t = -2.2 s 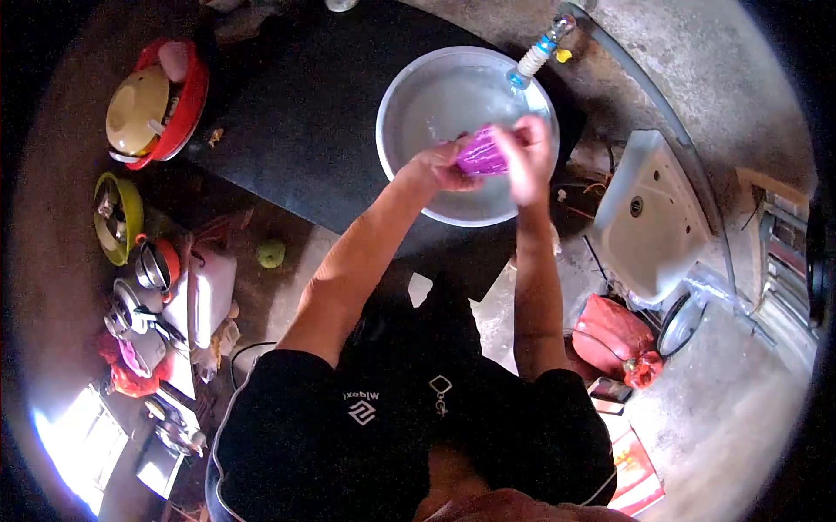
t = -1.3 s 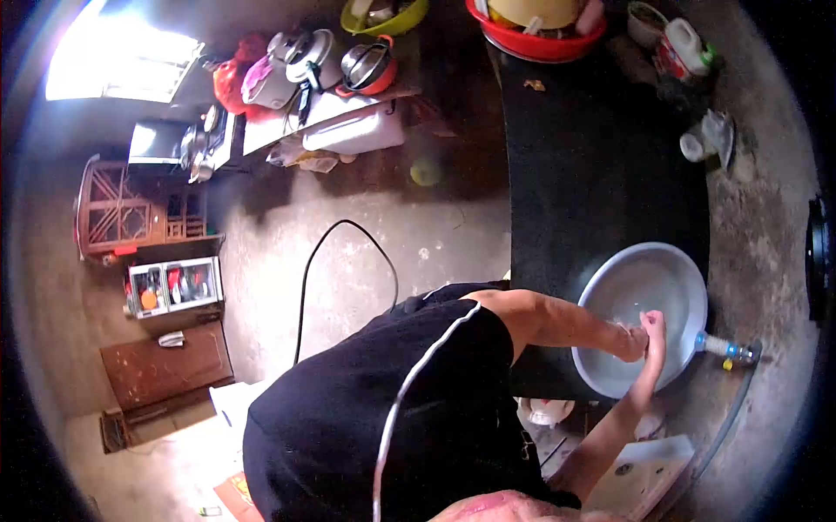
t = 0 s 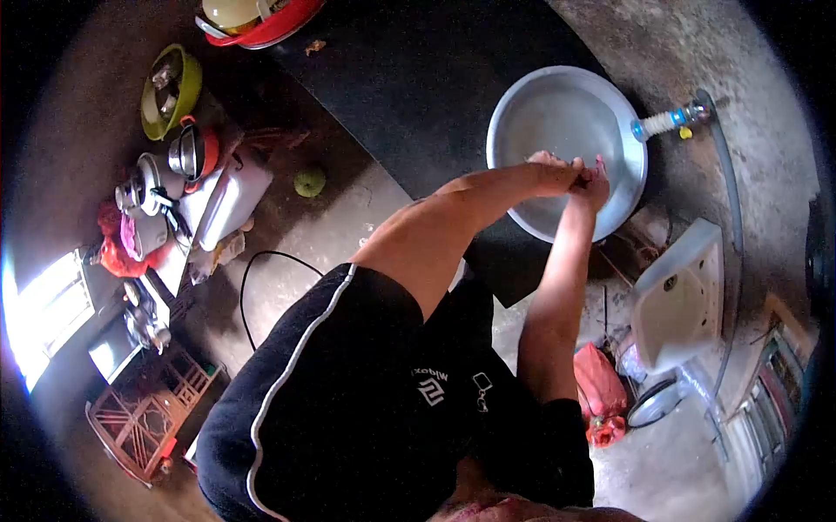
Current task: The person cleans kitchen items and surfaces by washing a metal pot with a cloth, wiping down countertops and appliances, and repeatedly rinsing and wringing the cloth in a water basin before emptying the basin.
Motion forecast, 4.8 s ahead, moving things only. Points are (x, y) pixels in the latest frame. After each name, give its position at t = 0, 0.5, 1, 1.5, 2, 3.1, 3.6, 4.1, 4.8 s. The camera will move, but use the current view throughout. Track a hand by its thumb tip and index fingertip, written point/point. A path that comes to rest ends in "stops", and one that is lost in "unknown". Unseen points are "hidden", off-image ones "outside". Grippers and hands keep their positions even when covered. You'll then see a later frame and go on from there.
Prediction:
purple cleaning cloth: (583, 179) (468, 213) (330, 261) (235, 311) (191, 336) (168, 325) (174, 255) (163, 283) (142, 290)
left hand: (568, 181)/(568, 168) (609, 207)/(598, 201) (300, 276)/(307, 264) (225, 322)/(231, 318) (202, 341)/(203, 337) (176, 330)/(174, 329) (193, 320)/(198, 318) (191, 328)/(195, 326) (186, 339)/(190, 336)
right hand: (599, 163)/(590, 158) (606, 191)/(595, 177) (385, 273)/(377, 257) (232, 290)/(232, 287) (191, 334)/(188, 331) (161, 312)/(164, 321) (175, 260)/(169, 247) (168, 289)/(163, 284) (140, 290)/(139, 286)

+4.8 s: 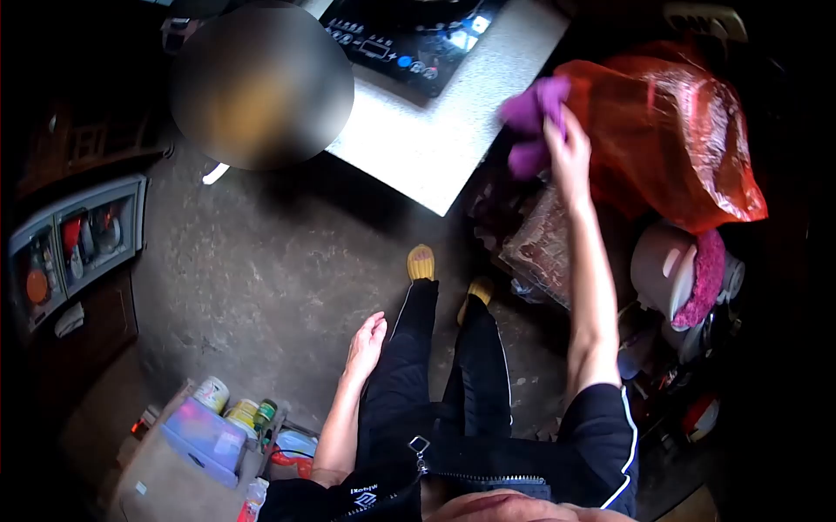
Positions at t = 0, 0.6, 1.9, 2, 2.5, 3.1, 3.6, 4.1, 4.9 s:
purple cleaning cloth: (534, 120) (356, 207) (435, 242) (491, 287) (616, 357) (577, 353) (508, 98) outside hidden
two-handled pot with glass lid and ladle: (255, 98) (255, 98) (316, 139) (376, 168) (592, 270) (599, 269) stops
left hand: (382, 324)/(380, 314) (351, 320)/(352, 313) (221, 89)/(232, 97) (268, 97)/(275, 101) (569, 190)/(558, 193) (580, 189)/(563, 164) (347, 98)/(359, 103) (305, 33)/(313, 38) (296, 45)/(311, 53)
right hand: (550, 123)/(551, 106) (379, 230)/(367, 216) (439, 193)/(442, 173) (504, 242)/(503, 221) (632, 333)/(633, 322) (603, 342)/(594, 336) (529, 91)/(526, 79) (484, 3)/outside outside

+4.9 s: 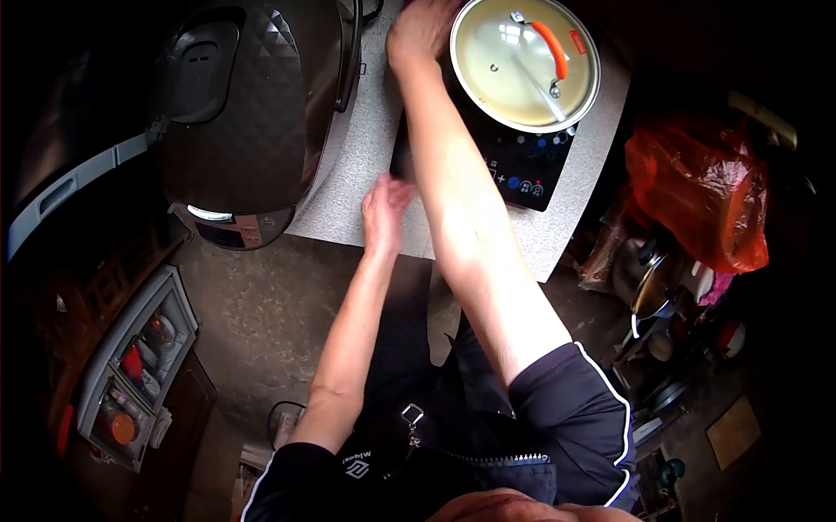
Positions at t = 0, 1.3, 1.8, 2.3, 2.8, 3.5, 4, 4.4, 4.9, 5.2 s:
purple cleaning cloth: hidden (466, 233) (368, 199) (510, 206) (491, 227) (375, 253) (204, 227) (392, 248) (527, 410) (498, 433)
left hand: (381, 175)/(396, 174) (363, 313)/(375, 307) unknown
right hand: (419, 9)/outside (447, 240)/(465, 216) (375, 199)/(368, 183) (529, 216)/(525, 199) (483, 238)/(488, 227) (401, 260)/(381, 251) (242, 206)/(218, 204) (406, 256)/(399, 249) (527, 415)/(530, 408) (498, 439)/(498, 432)

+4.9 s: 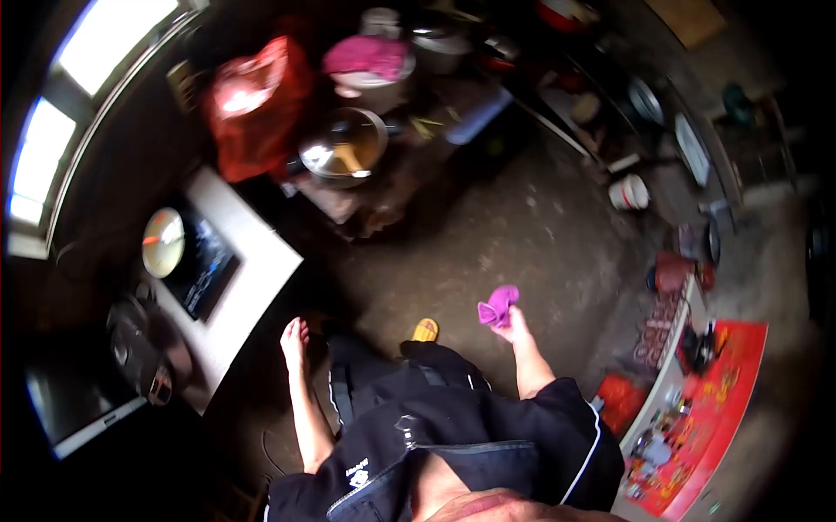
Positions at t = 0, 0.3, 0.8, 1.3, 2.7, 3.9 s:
purple cleaning cloth: (498, 307) (549, 347) (596, 295) (629, 249) (641, 98) (648, 94)
left hand: (297, 320)/(299, 317) (467, 272)/(463, 270) (538, 190)/(531, 192) (608, 156)/(605, 158) (644, 86)/(643, 95) (645, 97)/(643, 100)
right hand: (505, 309)/(498, 303) (555, 350)/(551, 345) (605, 303)/(588, 300) (627, 246)/(627, 243) (639, 99)/(639, 101) (656, 89)/(655, 90)

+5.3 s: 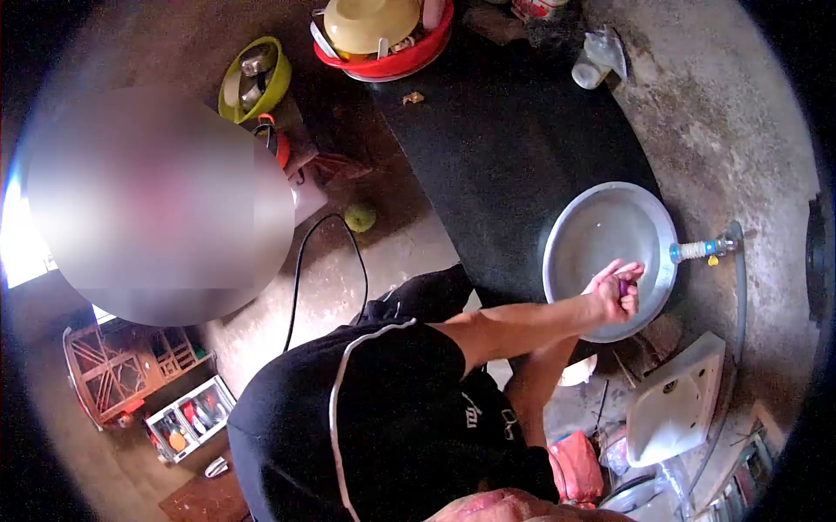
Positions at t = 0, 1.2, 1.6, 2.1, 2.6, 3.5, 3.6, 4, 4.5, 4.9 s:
purple cleaning cloth: (626, 286) (604, 283) (616, 179) (563, 228) (606, 398) (665, 444) (668, 446) (676, 455) (670, 450) (607, 306)
large metal basin: (610, 261) (610, 261) (613, 263) (595, 296) (612, 421) (627, 455) (629, 457) (633, 462) (638, 427) (674, 461)
left hand: (625, 264)/(639, 270) (598, 278)/(605, 268) (609, 202)/(604, 187) (570, 252)/(562, 254) (603, 405)/(597, 408) (654, 451)/(648, 447) (658, 453)/(652, 449) (670, 460)/(667, 453) (660, 459)/(663, 448) (597, 315)/(578, 279)
right hand: (641, 271)/(628, 249) (620, 277)/(616, 280) (620, 323)/(631, 342) (603, 346)/(614, 337) (612, 447)/(622, 437) (618, 472)/(625, 459) (618, 474)/(625, 460) (619, 476)/(624, 464) (620, 474)/(619, 464) (633, 472)/(633, 461)

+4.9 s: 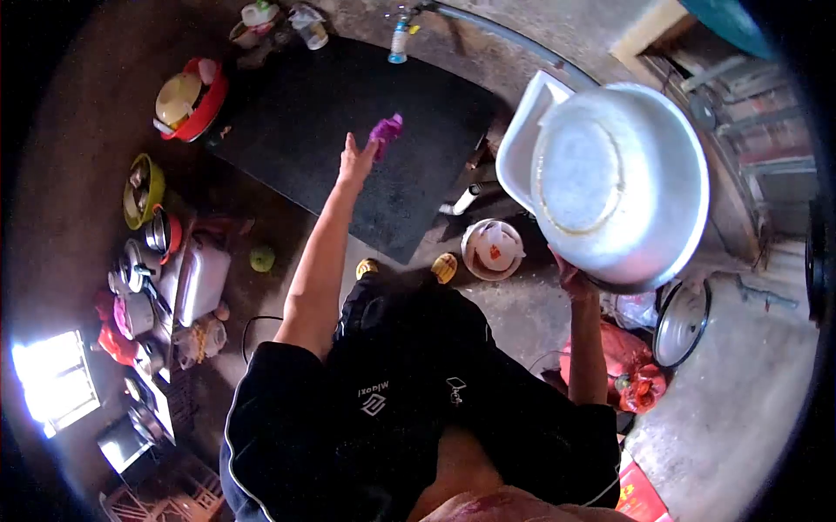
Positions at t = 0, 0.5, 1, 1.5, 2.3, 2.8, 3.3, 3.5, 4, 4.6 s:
purple cleaning cloth: (385, 133) (375, 140) (366, 146) (360, 159) (339, 142) (321, 174) (315, 94) (409, 84) (284, 131) (435, 103)
large metal basin: (617, 187) (312, 173) (239, 333) (241, 307) (253, 292) (268, 306) (269, 292) (271, 289) (276, 293) (222, 258)
left hand: (374, 140)/(349, 135) (293, 249)/(306, 238) (261, 361)/(265, 355) (264, 337)/(266, 331) (272, 331)/(276, 327) (281, 348)/(284, 345) (280, 331)/(284, 326) (283, 330)/(287, 326) (285, 333)/(288, 330) (233, 299)/(238, 297)
right hand: (590, 244)/(569, 230) (386, 200)/(397, 189) (368, 148)/(376, 149) (345, 162)/(345, 163) (347, 150)/(345, 151) (311, 191)/(315, 176) (309, 89)/(310, 75) (406, 90)/(410, 74) (277, 148)/(277, 131) (437, 111)/(443, 94)

